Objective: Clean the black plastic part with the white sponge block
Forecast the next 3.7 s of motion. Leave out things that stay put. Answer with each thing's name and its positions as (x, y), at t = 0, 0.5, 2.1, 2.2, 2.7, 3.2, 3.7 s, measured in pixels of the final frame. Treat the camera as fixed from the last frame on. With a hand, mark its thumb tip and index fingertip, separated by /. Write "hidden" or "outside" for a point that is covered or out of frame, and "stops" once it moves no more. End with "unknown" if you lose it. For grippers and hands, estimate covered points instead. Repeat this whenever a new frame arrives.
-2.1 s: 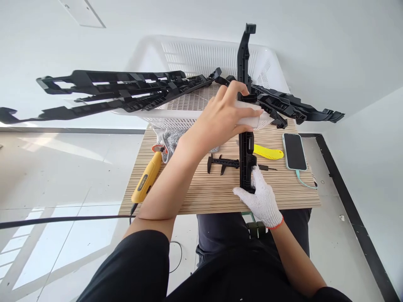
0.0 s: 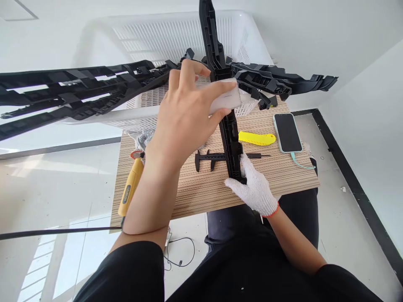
long black plastic part: (227, 113) (229, 113) (202, 124) (202, 126) (218, 130) (223, 136) (208, 118)
white sponge block: (224, 96) (218, 94) (201, 111) (200, 111) (216, 120) (221, 125) (223, 119)
left hand: (230, 108)/(236, 86) (224, 110)/(206, 62) (175, 96)/(158, 72) (165, 93)/(152, 79) (192, 120)/(235, 130) (200, 121)/(231, 144) (204, 117)/(218, 138)
right hand: (227, 179)/(237, 150) (230, 180)/(232, 157) (208, 145)/(201, 110) (209, 145)/(202, 110) (209, 151)/(216, 117) (229, 132)/(230, 124) (229, 117)/(230, 114)

